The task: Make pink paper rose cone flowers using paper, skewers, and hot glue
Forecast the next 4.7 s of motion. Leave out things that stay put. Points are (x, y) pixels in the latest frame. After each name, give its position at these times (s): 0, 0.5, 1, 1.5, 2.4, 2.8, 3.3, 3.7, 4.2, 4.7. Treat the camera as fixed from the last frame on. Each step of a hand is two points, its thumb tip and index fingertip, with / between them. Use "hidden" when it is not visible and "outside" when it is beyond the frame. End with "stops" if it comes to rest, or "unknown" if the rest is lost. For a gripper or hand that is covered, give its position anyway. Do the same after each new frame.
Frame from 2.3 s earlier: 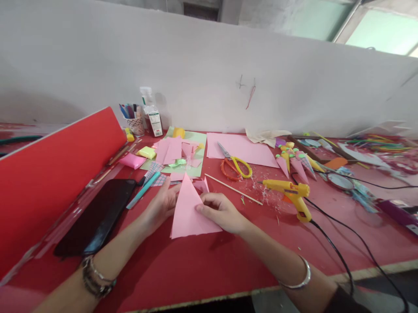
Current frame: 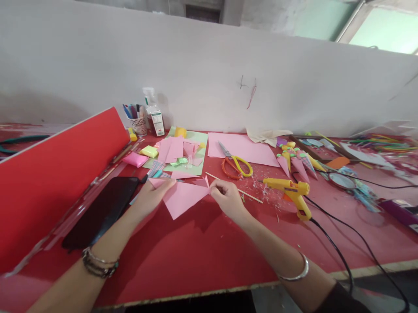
pink paper square, folded: (181, 197) (186, 202) (193, 219) (195, 209) (190, 196) (193, 199) (187, 197) (189, 200) (188, 193) (189, 209)
left hand: (176, 178)/(173, 184) (182, 184)/(183, 186) (194, 202)/(191, 211) (183, 197)/(182, 204) (163, 171)/(176, 180) (180, 185)/(185, 178) (183, 185)/(189, 186) (191, 195)/(191, 192) (180, 187)/(175, 190) (188, 195)/(185, 195)
right hand: (213, 191)/(214, 197) (202, 188)/(205, 201) (195, 197)/(202, 208) (203, 188)/(208, 200) (207, 182)/(208, 192) (203, 185)/(202, 185) (198, 193)/(196, 193) (192, 204)/(190, 190) (210, 181)/(200, 189) (194, 200)/(198, 199)

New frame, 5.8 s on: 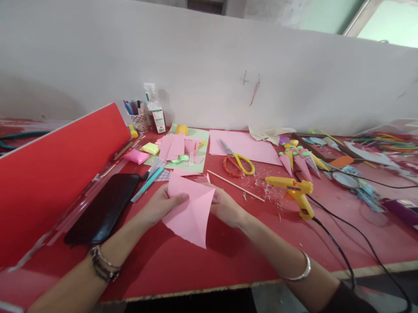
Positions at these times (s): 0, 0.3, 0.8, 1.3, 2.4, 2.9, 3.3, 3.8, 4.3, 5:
pink paper square, folded: (190, 207) (190, 207) (191, 207) (191, 207) (191, 207) (191, 207) (192, 202) (190, 195) (189, 208) (197, 177)
left hand: (189, 196)/(187, 192) (189, 197)/(187, 193) (190, 197)/(190, 193) (190, 197)/(188, 194) (191, 197)/(188, 193) (191, 196)/(188, 193) (192, 192)/(191, 189) (187, 183)/(186, 183) (190, 195)/(189, 198) (173, 168)/(187, 186)
right hand: (195, 209)/(188, 188) (196, 204)/(190, 185) (213, 176)/(214, 207) (215, 175)/(193, 178) (217, 172)/(192, 174) (216, 172)/(190, 176) (215, 172)/(187, 182) (217, 173)/(188, 180) (208, 195)/(196, 187) (211, 180)/(212, 184)

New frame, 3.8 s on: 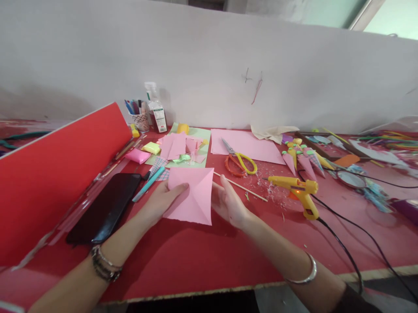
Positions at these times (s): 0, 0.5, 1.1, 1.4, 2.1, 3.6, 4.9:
pink paper square, folded: (191, 195) (190, 208) (198, 177) (194, 178) (202, 176) (197, 190) (192, 193)
left hand: (188, 183)/(187, 183) (191, 195)/(190, 198) (174, 168)/(188, 185) unknown
right hand: (219, 173)/(189, 180) (209, 195)/(197, 187) (213, 180)/(213, 184) (210, 182)/(212, 185) (203, 186)/(203, 192) (199, 196)/(199, 204) (202, 192)/(204, 188)

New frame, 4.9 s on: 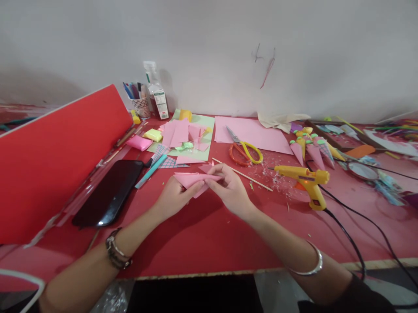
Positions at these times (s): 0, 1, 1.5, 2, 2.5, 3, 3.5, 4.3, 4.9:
pink paper square, folded: (196, 181) (200, 173) (200, 172) (198, 175) (206, 191) (204, 187) (202, 181) stops
left hand: (203, 182)/(201, 195) (200, 179)/(189, 197) (200, 179)/(189, 196) (199, 180)/(190, 198) (206, 194)/(190, 209) (199, 179)/(192, 202) (196, 175)/(189, 196) (191, 171)/(186, 198) (191, 170)/(189, 194)
right hand: (206, 180)/(208, 176) (210, 171)/(206, 181) (210, 173)/(207, 185) (206, 178)/(201, 184) (200, 186)/(200, 192) (202, 180)/(206, 193) (209, 178)/(208, 178) (207, 195)/(197, 178) (205, 196)/(197, 182)

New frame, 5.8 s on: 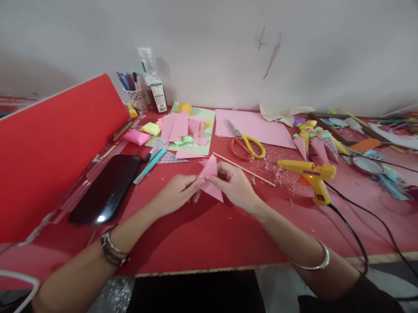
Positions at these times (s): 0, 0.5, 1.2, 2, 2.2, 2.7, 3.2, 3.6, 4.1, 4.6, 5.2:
pink paper square, folded: (210, 179) (208, 177) (204, 178) (205, 173) (205, 171) (207, 177) (198, 183) (201, 191) (204, 195) (203, 195) (205, 199)
small folded pink paper triangle: (205, 163) (205, 163) (205, 163) (205, 163) (205, 163) (205, 163) (205, 163) (210, 165) (205, 167) (208, 171) (208, 171)
left hand: (205, 181)/(196, 201) (204, 178)/(194, 200) (197, 172)/(192, 192) (209, 187)/(204, 202) (206, 183)/(203, 202) (207, 191)/(194, 209) (202, 175)/(189, 189) (206, 183)/(189, 193) (205, 187)/(210, 175) (204, 188)/(209, 175) (204, 191)/(208, 176)
right hand: (206, 176)/(211, 178) (207, 175)/(211, 177) (209, 182)/(199, 180) (209, 175)/(214, 175) (211, 173)/(214, 169) (204, 179)/(212, 194) (200, 185)/(213, 203) (213, 170)/(217, 166) (215, 173)/(212, 178) (222, 184)/(208, 176) (229, 189)/(216, 178)

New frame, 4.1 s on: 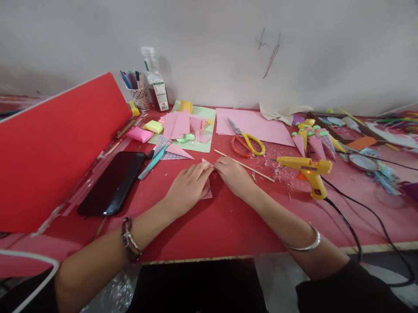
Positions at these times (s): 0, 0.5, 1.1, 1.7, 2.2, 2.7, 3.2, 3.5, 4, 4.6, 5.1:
pink paper square, folded: (206, 190) (205, 190) (207, 194) (208, 193) (208, 192) (213, 194) (213, 195) (213, 193) (214, 192) (214, 191) (213, 195)
wooden skewer: (244, 165) (244, 165) (244, 165) (237, 164) (239, 171) (220, 194) (221, 197) (220, 199) (218, 200) hidden hidden
left hand: (206, 182)/(211, 170) (206, 183)/(210, 171) (206, 186)/(210, 172) (209, 184)/(212, 173) (209, 199)/(204, 188) (209, 196)/(208, 196) (202, 211)/(211, 197) (213, 206)/(211, 197) (211, 202)/(207, 199) (209, 199)/(203, 201) (204, 200)/(203, 201)
right hand: (217, 169)/(213, 174) (223, 180)/(210, 172) (229, 184)/(217, 174) (247, 169)/(239, 165) (246, 174)/(240, 173) (227, 196)/(223, 199) (227, 196)/(224, 199) (225, 197)/(221, 201) (220, 203)/(213, 203) (216, 199)/(215, 202) (214, 194)/(212, 195)

